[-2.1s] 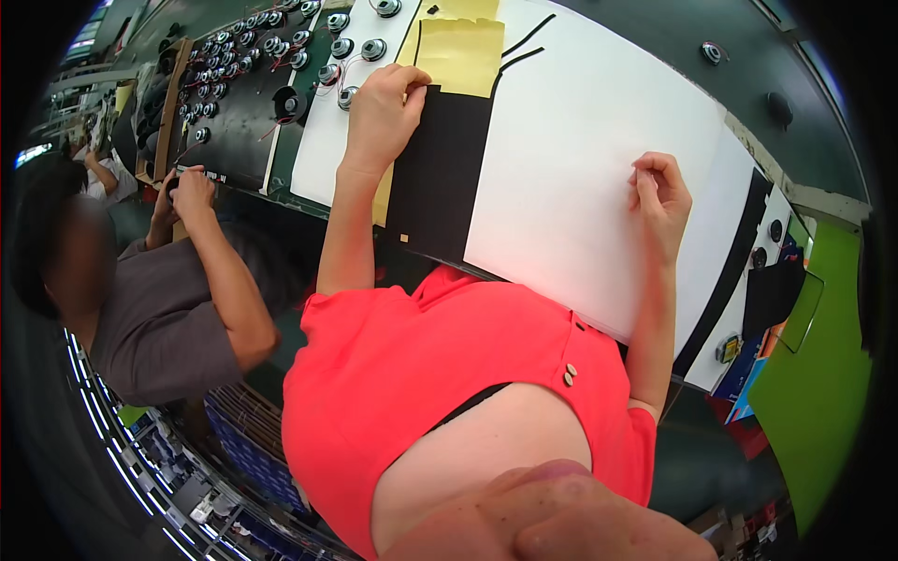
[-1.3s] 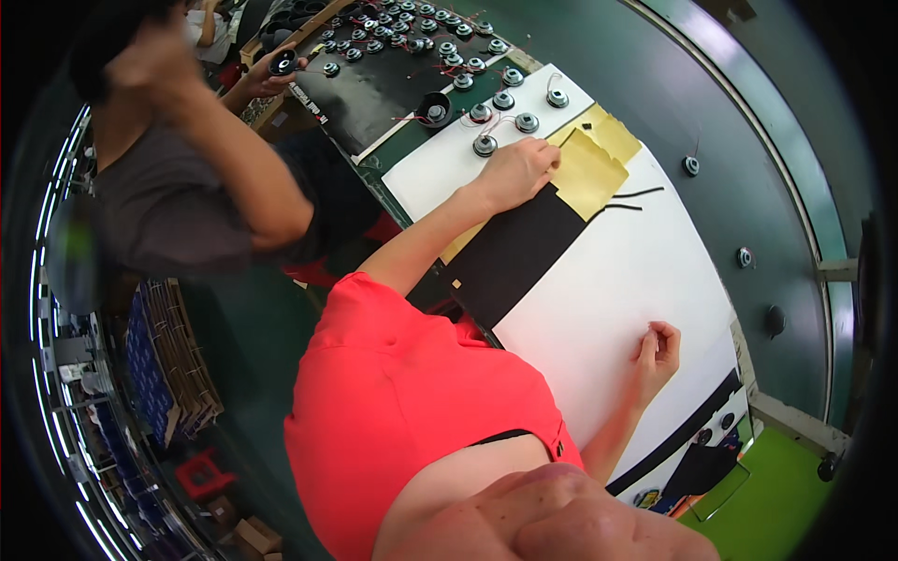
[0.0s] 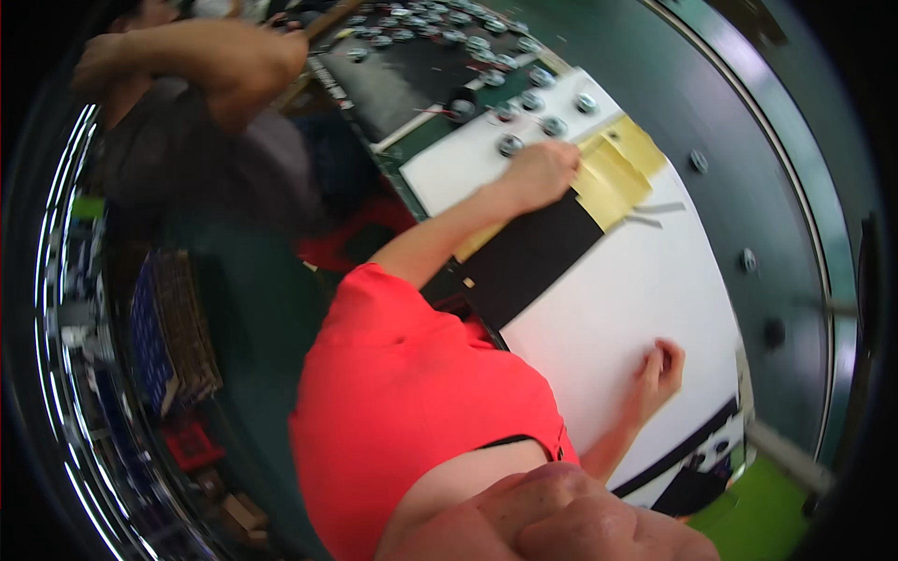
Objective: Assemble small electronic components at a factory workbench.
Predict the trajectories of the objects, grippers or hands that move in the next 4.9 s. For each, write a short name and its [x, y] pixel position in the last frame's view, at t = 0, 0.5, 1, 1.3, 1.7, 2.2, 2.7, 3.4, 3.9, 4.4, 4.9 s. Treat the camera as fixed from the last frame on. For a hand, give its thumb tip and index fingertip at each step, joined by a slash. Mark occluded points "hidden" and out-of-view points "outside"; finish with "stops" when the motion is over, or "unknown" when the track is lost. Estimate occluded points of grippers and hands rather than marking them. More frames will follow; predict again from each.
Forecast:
small black foam pad: hidden [642, 285] [635, 286] [636, 285] [635, 286] [635, 288] [634, 281] [635, 263] stops
left hand: [572, 175]/[567, 169] [641, 281]/[640, 276] [635, 282]/[633, 278] [636, 281]/[634, 278] [636, 281]/[634, 276] [635, 286]/[633, 281] [633, 278]/[629, 273] [637, 261]/[631, 258] [640, 257]/[634, 253] stops
right hand: [656, 351]/[657, 345] [649, 343]/[649, 337] [649, 337]/[650, 330] [656, 339]/[653, 331] [660, 340]/[650, 335] [677, 348]/[665, 342] [658, 348]/[662, 340] [661, 336]/[658, 328] [664, 328]/[662, 320] stops

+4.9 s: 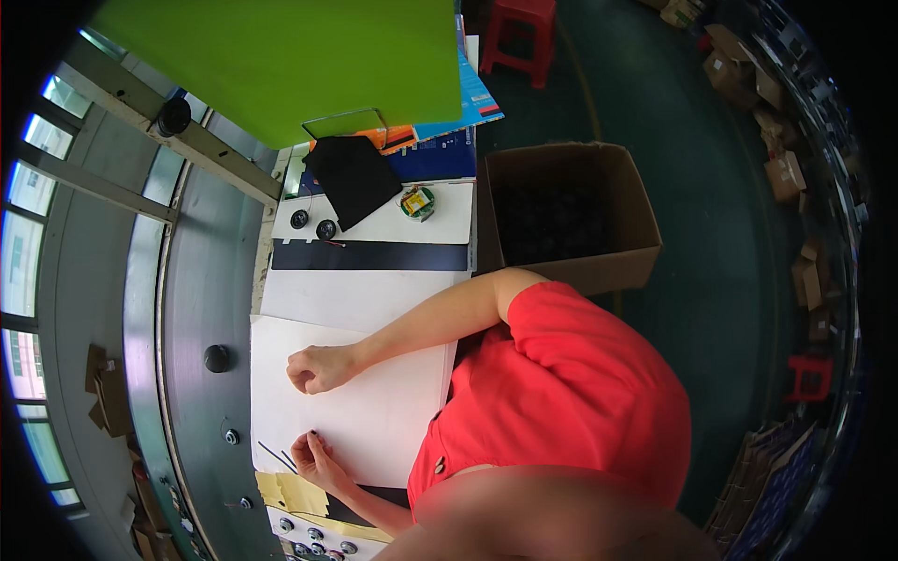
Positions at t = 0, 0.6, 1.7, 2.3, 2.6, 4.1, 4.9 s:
left hand: [308, 436]/[311, 438] [308, 436]/[311, 439] [309, 438]/[313, 440] [311, 439]/[313, 440] [311, 438]/[313, 439] [230, 241]/[231, 241] [227, 235]/[228, 235]
right hand: [312, 390]/[311, 391] [314, 393]/[314, 395] [318, 398]/[319, 400] [325, 402]/[326, 405] [324, 401]/[325, 402] [333, 397]/[326, 399] [340, 401]/[331, 402]

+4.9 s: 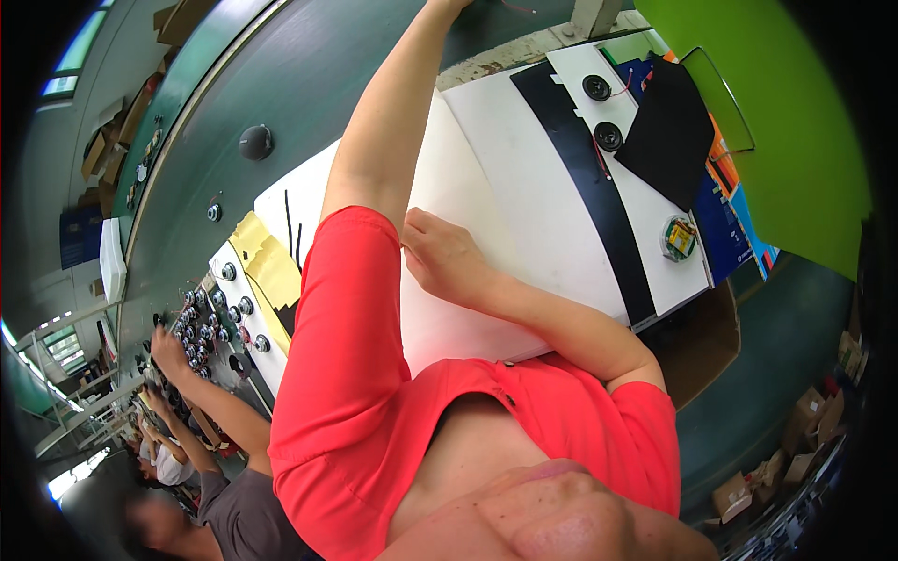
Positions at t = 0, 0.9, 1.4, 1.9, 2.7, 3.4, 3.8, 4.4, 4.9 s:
small black foam pad: hidden hidden [283, 305] [284, 305] [349, 151] hidden hidden hidden hidden
left hand: outside [333, 152]/[331, 148] [280, 307]/[278, 304] [281, 306]/[278, 305] [340, 153]/[339, 149] outside outside/[467, 1] outside/[449, 3] [401, 29]/[402, 31]

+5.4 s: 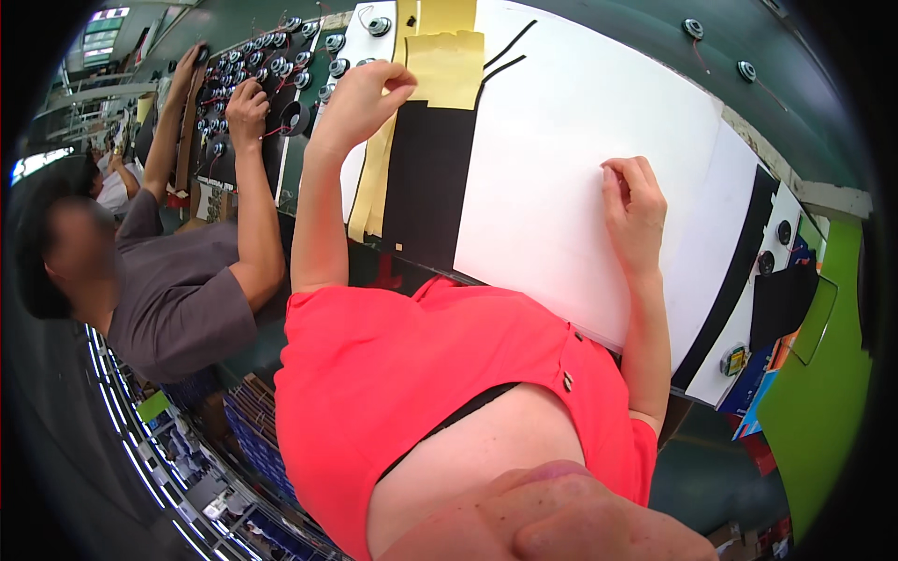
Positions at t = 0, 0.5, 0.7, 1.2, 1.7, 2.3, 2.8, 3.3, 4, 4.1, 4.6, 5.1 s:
small black foam pad: [413, 104] [413, 104] [413, 104] [412, 104] [397, 99] [580, 111] [587, 107] [588, 110] [588, 110] [587, 110] [580, 104] [579, 103]
left hand: [416, 88]/[414, 82] [404, 106]/[402, 100] [405, 107]/[404, 98] [405, 105]/[403, 100] [394, 99]/[390, 97] [576, 107]/[572, 105] [585, 104]/[581, 104] [585, 107]/[582, 107] unknown
right hand: [611, 176]/[609, 171] [616, 172]/[613, 169] [616, 171]/[613, 170] [616, 170]/[614, 169] [616, 169]/[613, 167] [613, 171]/[611, 167] [621, 174]/[617, 169] [624, 187]/[623, 186] [633, 190]/[627, 186] [633, 191]/[628, 188] [628, 179]/[623, 178] [629, 176]/[623, 175]

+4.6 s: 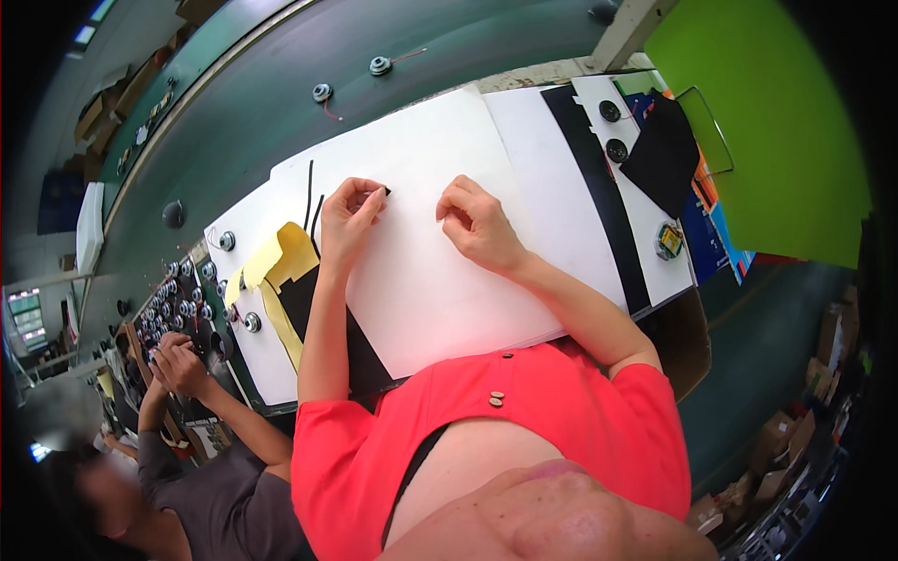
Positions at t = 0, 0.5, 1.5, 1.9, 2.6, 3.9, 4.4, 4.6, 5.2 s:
small black foam pad: [387, 191] [386, 190] [378, 190] [379, 182] [377, 174] [380, 171] [378, 175] [380, 176] [388, 186]
left hand: [382, 191]/[382, 192] [382, 191]/[381, 193] [378, 190]/[376, 195] [375, 183]/[373, 189] [372, 176]/[372, 181] [376, 172]/[375, 177] [376, 174]/[374, 179] [377, 177]/[375, 182] [383, 187]/[383, 188]
right hand: [452, 217]/[447, 220] [451, 215]/[445, 218] [439, 209]/[433, 210] [436, 203]/[431, 206] [439, 187]/[430, 186] [435, 184]/[432, 182] [434, 187]/[431, 186] [434, 190]/[431, 189] [442, 200]/[438, 198]

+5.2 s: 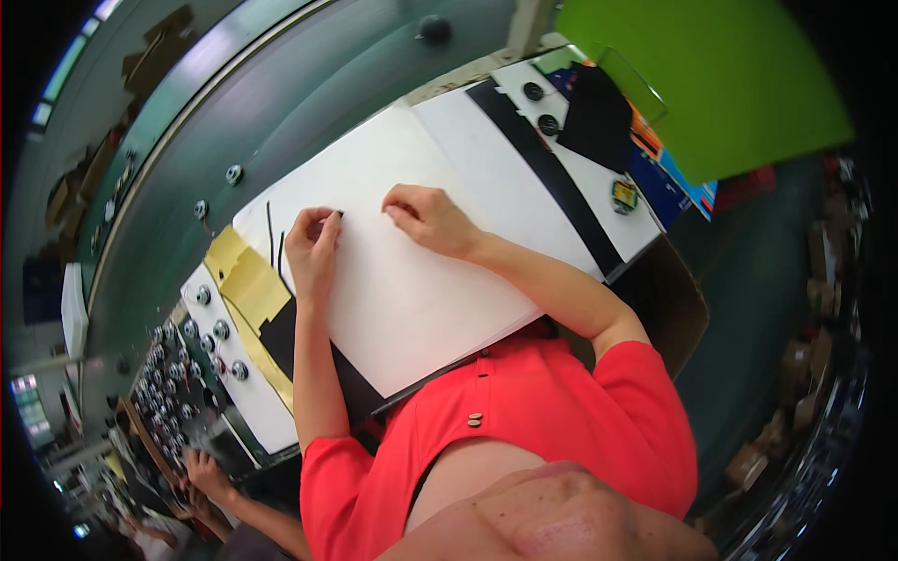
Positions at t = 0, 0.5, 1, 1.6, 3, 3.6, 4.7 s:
black dome-shaped housing: [434, 29] [434, 29] [434, 29] [416, 43] [266, 119] stops
right hand: [390, 214]/[387, 213] [397, 214]/[393, 215] [403, 202]/[397, 199] [406, 54]/[420, 20] [392, 204]/[386, 206] [407, 208]/[400, 209] [412, 207]/[406, 208]

